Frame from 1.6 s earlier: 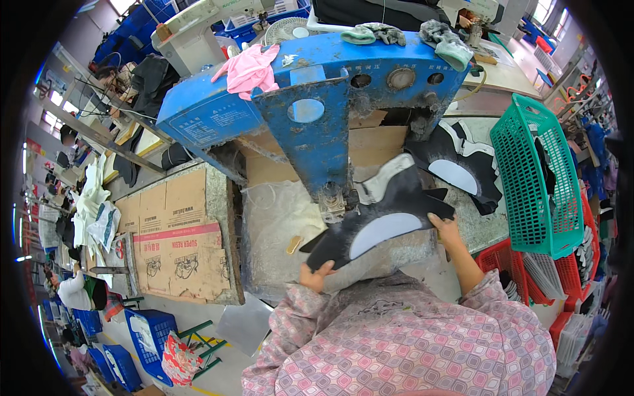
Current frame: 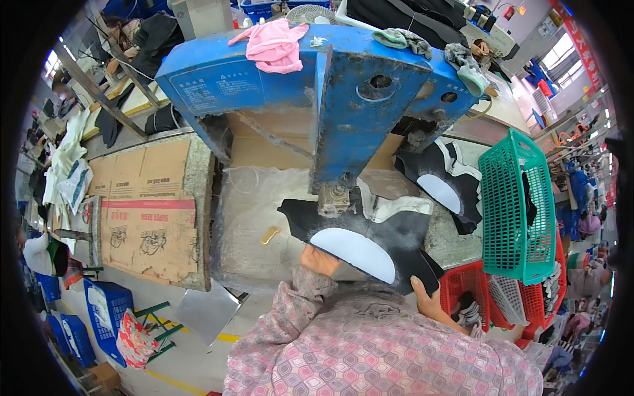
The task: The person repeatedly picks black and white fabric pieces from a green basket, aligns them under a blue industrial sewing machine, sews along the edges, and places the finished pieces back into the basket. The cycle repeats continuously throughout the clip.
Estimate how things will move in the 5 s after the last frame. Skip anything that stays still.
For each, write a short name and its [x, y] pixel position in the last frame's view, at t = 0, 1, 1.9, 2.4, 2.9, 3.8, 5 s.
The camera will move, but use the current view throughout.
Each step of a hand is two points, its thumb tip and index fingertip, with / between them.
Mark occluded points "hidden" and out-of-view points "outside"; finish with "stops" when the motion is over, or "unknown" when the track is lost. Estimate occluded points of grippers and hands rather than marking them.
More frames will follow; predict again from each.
black and white fabric shoe upper: [365, 233] [390, 237] [404, 259] [379, 208] [355, 181] [308, 211] [267, 282]
left hand: [310, 237]/[329, 227] [335, 230]/[356, 226] [359, 251]/[380, 250] [271, 215]/[299, 216] [232, 201]/[256, 204] [263, 236]/[267, 232] [238, 338]/[239, 336]
right hand: [413, 279]/[410, 272] [425, 286]/[431, 272] [445, 309]/[454, 295] [428, 230]/[432, 220] [394, 191]/[398, 188] [394, 180]/[380, 182] [303, 261]/[293, 264]

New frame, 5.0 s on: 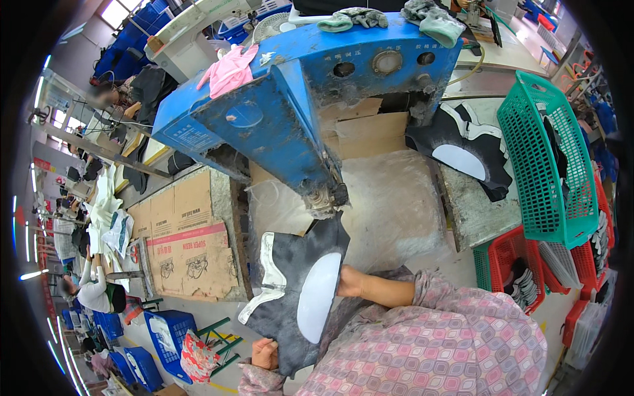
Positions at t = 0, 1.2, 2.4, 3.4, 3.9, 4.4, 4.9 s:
black and white fabric shoe upper: [295, 285] [286, 264] [507, 209] [557, 156] [557, 156] [557, 156] hidden
black and white fabric shoe upper: [464, 145] [464, 145] [464, 145] [464, 145] [467, 144] [491, 184] [372, 256]
left hand: [275, 339]/[276, 338] [267, 321]/[275, 314] [449, 235]/[440, 242] [462, 189]/[472, 194] [420, 156]/[403, 148] [433, 208]/[434, 194] [335, 298]/[342, 287]
right hand: [328, 260]/[320, 265] [315, 247]/[304, 248] [529, 249]/[526, 230] [588, 188]/[587, 187] [486, 165]/[495, 158] [523, 208]/[530, 208] [426, 268]/[419, 266]

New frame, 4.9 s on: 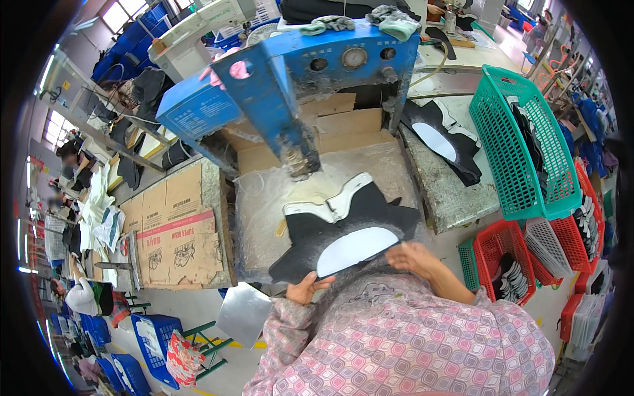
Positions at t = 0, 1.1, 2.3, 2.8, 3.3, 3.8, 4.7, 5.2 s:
black and white fabric shoe upper: [347, 226] [359, 214] [321, 212] [302, 226] [282, 231] [290, 231] [295, 214] [308, 210]
left hand: [315, 273]/[321, 263] [322, 255]/[326, 252] [274, 250]/[275, 242] [253, 268]/[253, 256] [241, 274]/[241, 264] [244, 265]/[246, 257] [251, 250]/[253, 243] [261, 247]/[260, 236]
right hand: [402, 242]/[396, 243] [415, 223]/[416, 216] [377, 219]/[373, 218] [357, 236]/[355, 229] [344, 220]/[339, 223] [346, 232]/[345, 224] [356, 218]/[362, 208] [366, 214]/[370, 203]

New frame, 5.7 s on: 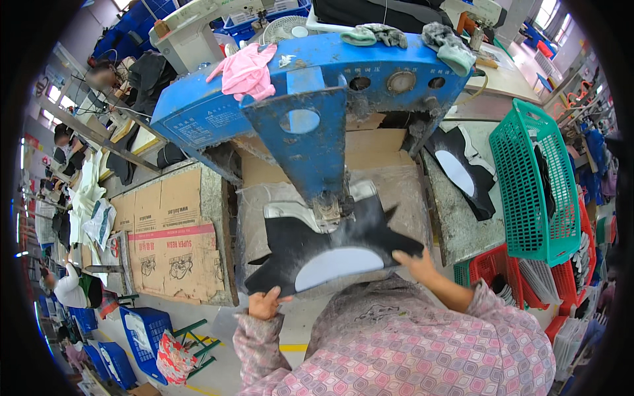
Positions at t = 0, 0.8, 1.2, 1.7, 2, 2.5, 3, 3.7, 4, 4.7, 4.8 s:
black and white fabric shoe upper: [333, 242] [365, 243] [367, 208] [326, 224] [308, 231] [357, 238] [358, 226] [387, 239] [395, 242] [402, 226] [407, 237]
left hand: [275, 283]/[277, 280] [319, 288]/[316, 295] [320, 259]/[322, 268] [285, 269]/[287, 274] [266, 274]/[261, 274] [303, 282]/[298, 263] [286, 259]/[292, 242] [345, 245]/[364, 238] [382, 266]/[388, 253] [367, 233]/[375, 223] [371, 243]/[381, 233]
right hand: [393, 251]/[392, 237] [422, 253]/[422, 243] [422, 226]/[429, 219] [387, 231]/[396, 218] [371, 244]/[371, 235] [414, 245]/[409, 237] [417, 250]/[413, 241] [442, 285]/[439, 275] [436, 287]/[432, 280] [442, 278]/[438, 277] [450, 287]/[447, 287]

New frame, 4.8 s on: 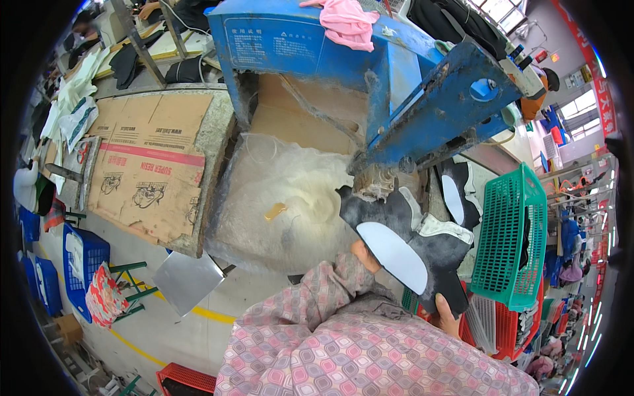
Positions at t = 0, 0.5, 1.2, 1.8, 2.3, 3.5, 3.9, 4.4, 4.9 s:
black and white fabric shoe upper: [408, 238] [378, 209] [296, 169] [329, 192] [314, 217] [269, 235] [255, 270] [290, 227] [268, 244]
left hand: [367, 234]/[381, 227] [290, 196]/[315, 186] [205, 173]/[237, 165] [249, 191]/[259, 189] [264, 245]/[259, 242] [235, 291]/[240, 270] [211, 326]/[215, 306] [243, 289]/[245, 276] [234, 303]/[239, 282]
right hand: [439, 295]/[434, 295] [432, 247]/[428, 244] [368, 180]/[364, 181] [392, 184]/[394, 185] [375, 208]/[362, 204] [305, 224]/[296, 219] [292, 264]/[285, 252] [324, 227]/[315, 221] [302, 240]/[296, 232]

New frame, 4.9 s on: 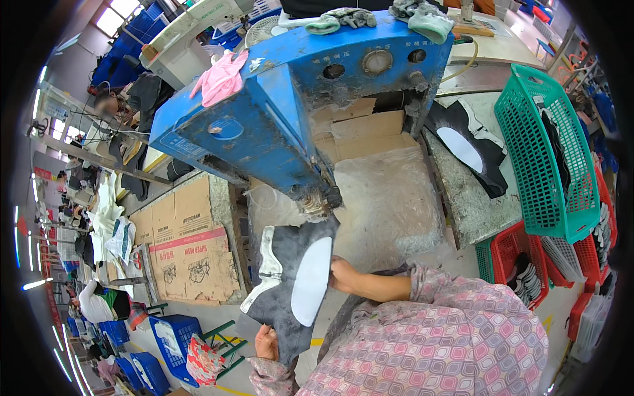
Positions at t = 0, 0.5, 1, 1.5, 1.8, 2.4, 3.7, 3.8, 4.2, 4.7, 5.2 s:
black and white fabric shoe upper: [288, 277] [331, 246] [377, 227] [316, 246] [305, 237] [303, 250] [564, 193] [585, 183] [563, 162] [558, 160] [558, 160]
left hand: [274, 332]/[276, 315] [295, 299]/[301, 278] [343, 274]/[348, 258] [311, 300]/[310, 283] [303, 284]/[302, 267] [298, 299]/[297, 282] [540, 200]/[539, 202] [575, 183]/[575, 182] [558, 162]/[558, 162] [495, 158]/[494, 161] [431, 143]/[425, 143]
right hand: [318, 262]/[311, 257] [372, 241]/[363, 236] [424, 233]/[402, 233] [363, 268]/[344, 246] [347, 257]/[331, 233] [345, 266]/[328, 247] [586, 235]/[578, 219] [604, 219]/[596, 203] [583, 178]/[573, 176] [601, 219]/[591, 203] [484, 161]/[493, 150]

